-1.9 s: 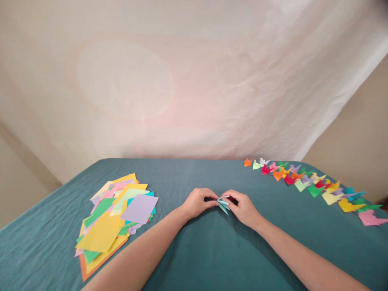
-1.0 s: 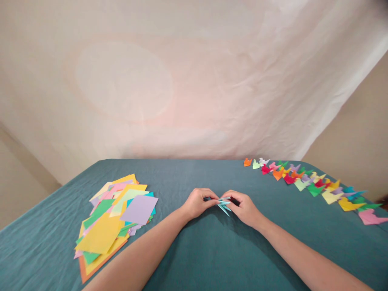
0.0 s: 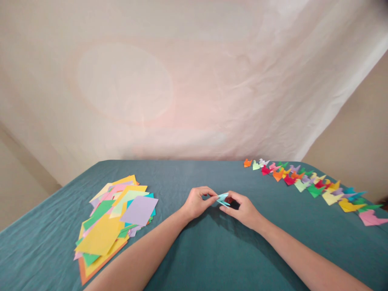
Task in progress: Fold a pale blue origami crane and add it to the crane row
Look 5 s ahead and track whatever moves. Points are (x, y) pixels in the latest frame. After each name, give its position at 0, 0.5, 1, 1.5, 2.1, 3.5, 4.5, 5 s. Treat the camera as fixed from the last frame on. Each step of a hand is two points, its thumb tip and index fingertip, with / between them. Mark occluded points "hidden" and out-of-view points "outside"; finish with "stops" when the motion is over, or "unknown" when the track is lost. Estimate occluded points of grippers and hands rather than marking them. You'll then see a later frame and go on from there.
pale blue folded origami paper: (222, 199) (223, 198) (223, 197) (223, 198) (223, 199) (217, 207) stops
left hand: (218, 197)/(219, 200) (217, 200)/(221, 198) (217, 199)/(218, 198) (219, 199)/(222, 198) (219, 200)/(221, 200) (212, 202)/(217, 202) (210, 204)/(217, 206) (211, 206)/(216, 208)
right hand: (222, 208)/(223, 204) (224, 201)/(223, 204) (225, 201)/(223, 201) (225, 201)/(221, 200) (225, 202)/(221, 205) (223, 209)/(217, 206) (227, 210)/(214, 208) (229, 212)/(216, 210)

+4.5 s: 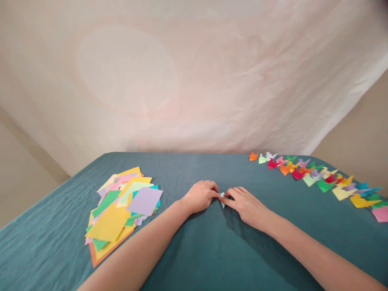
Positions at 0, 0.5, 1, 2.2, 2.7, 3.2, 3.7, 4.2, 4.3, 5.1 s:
left hand: (215, 196)/(221, 198) (215, 198)/(220, 200) (215, 198)/(220, 200) (215, 198)/(221, 199) (215, 198)/(221, 200) (211, 195)/(222, 197) (216, 199)/(223, 197) (215, 199)/(224, 197) (216, 199)/(224, 197) (219, 198)/(225, 190)
right hand: (232, 202)/(218, 200) (233, 205)/(220, 202) (241, 207)/(220, 204) (248, 215)/(222, 211) (246, 209)/(222, 204) (239, 205)/(218, 199) (236, 208)/(220, 203) (245, 216)/(222, 210) (246, 217)/(221, 210) (242, 196)/(234, 199)

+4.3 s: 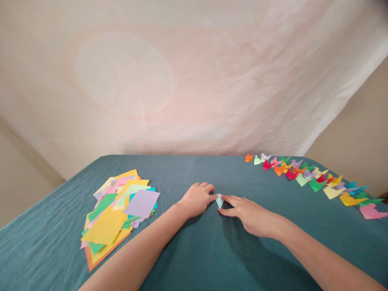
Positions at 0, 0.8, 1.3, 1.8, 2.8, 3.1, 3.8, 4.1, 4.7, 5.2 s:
left hand: (212, 200)/(220, 198) (215, 199)/(221, 191) (219, 199)/(220, 197) (220, 201)/(219, 201) (215, 200)/(218, 201) (215, 202)/(221, 199) (212, 204)/(220, 206) (214, 202)/(220, 205) (215, 204)/(216, 207) (215, 201)/(222, 196)
right hand: (241, 217)/(217, 211) (238, 197)/(229, 199) (230, 196)/(223, 194) (229, 197)/(222, 195) (226, 200)/(217, 193) (225, 201)/(217, 195) (222, 198)/(216, 192) (222, 202)/(216, 193) (224, 209)/(217, 193) (227, 211)/(220, 192)

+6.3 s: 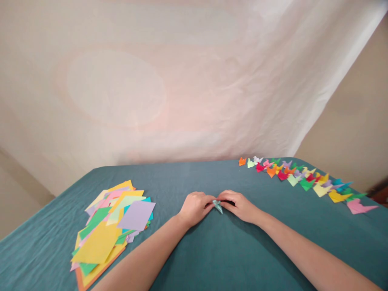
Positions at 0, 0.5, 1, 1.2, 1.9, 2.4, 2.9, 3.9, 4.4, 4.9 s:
left hand: (215, 204)/(217, 203) (216, 206)/(216, 199) (218, 206)/(218, 202) (218, 206)/(218, 204) (218, 219)/(222, 207) (219, 226)/(224, 212) (220, 229)/(224, 214) (220, 229)/(224, 214) (218, 220)/(221, 209) (217, 217)/(219, 206)
right hand: (221, 203)/(217, 204) (219, 199)/(221, 203) (219, 199)/(219, 198) (219, 199)/(219, 200) (222, 206)/(217, 207) (226, 211)/(216, 207) (224, 209)/(214, 204) (228, 202)/(214, 199) (228, 210)/(216, 205) (226, 212)/(216, 207)

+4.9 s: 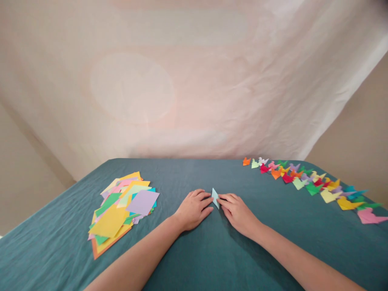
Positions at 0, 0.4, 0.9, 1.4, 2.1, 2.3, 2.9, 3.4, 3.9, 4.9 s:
left hand: (213, 209)/(216, 200) (213, 208)/(216, 201) (211, 206)/(213, 201) (211, 205)/(213, 202) (213, 208)/(214, 200) (213, 208)/(214, 200) (214, 208)/(215, 198) (216, 213)/(219, 197) (217, 215)/(220, 198) (217, 217)/(221, 201)

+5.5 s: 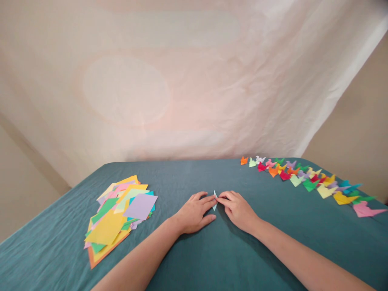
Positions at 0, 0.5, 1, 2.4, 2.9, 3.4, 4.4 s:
left hand: (216, 218)/(220, 202) (217, 217)/(220, 204) (217, 217)/(219, 206) (216, 218)/(219, 207) (216, 219)/(219, 208) (212, 224)/(219, 213) (210, 210)/(212, 201)
right hand: (227, 205)/(215, 201) (224, 206)/(216, 203) (222, 205)/(214, 200) (226, 200)/(212, 193) (224, 207)/(214, 202) stops

